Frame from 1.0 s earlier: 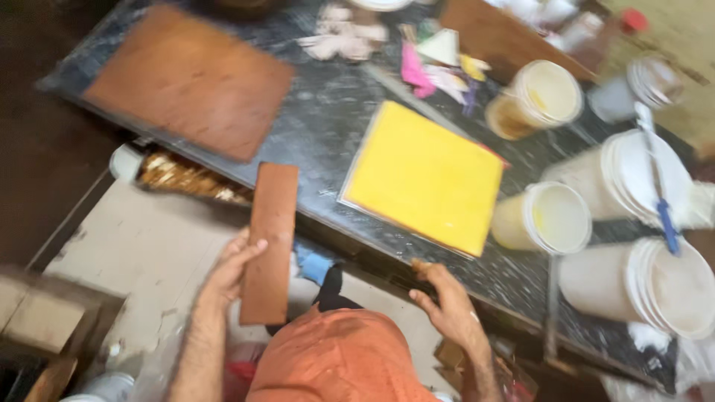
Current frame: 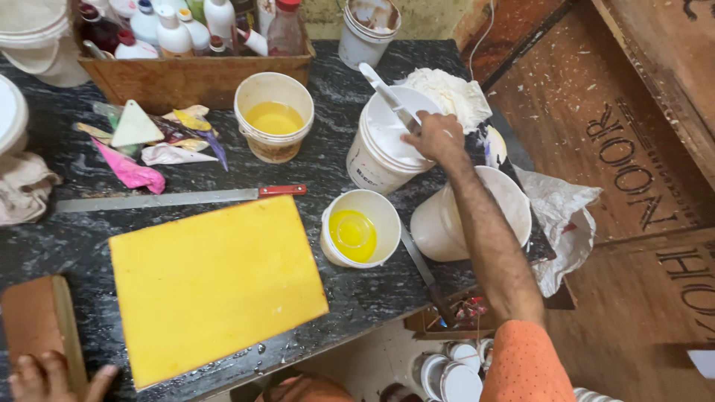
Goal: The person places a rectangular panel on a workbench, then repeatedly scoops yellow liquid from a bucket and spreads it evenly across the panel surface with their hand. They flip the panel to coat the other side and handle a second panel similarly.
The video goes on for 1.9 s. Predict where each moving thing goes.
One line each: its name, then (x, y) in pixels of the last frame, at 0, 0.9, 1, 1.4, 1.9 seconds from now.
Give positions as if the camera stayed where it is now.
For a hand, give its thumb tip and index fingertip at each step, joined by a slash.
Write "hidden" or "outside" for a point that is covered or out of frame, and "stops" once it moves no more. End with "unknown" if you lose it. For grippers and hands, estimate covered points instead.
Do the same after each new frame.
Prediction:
brown rectangular slab: (44, 333) (83, 315) hidden hidden hidden
white bucket of white cream: (390, 142) (401, 140) (405, 137) (441, 123) (475, 58)
blue-handled metal spatula: (409, 119) (588, 190) (610, 190) (582, 147) (487, 157)
left hand: (110, 361)/(44, 353) (372, 126)/(348, 128) (388, 109)/(361, 119) (442, 106)/(416, 97) (477, 95)/(446, 81)
right hand: (409, 137)/(419, 121) (562, 237)/(585, 213) (576, 239)/(589, 212) (545, 180)/(519, 156) (466, 185)/(454, 171)

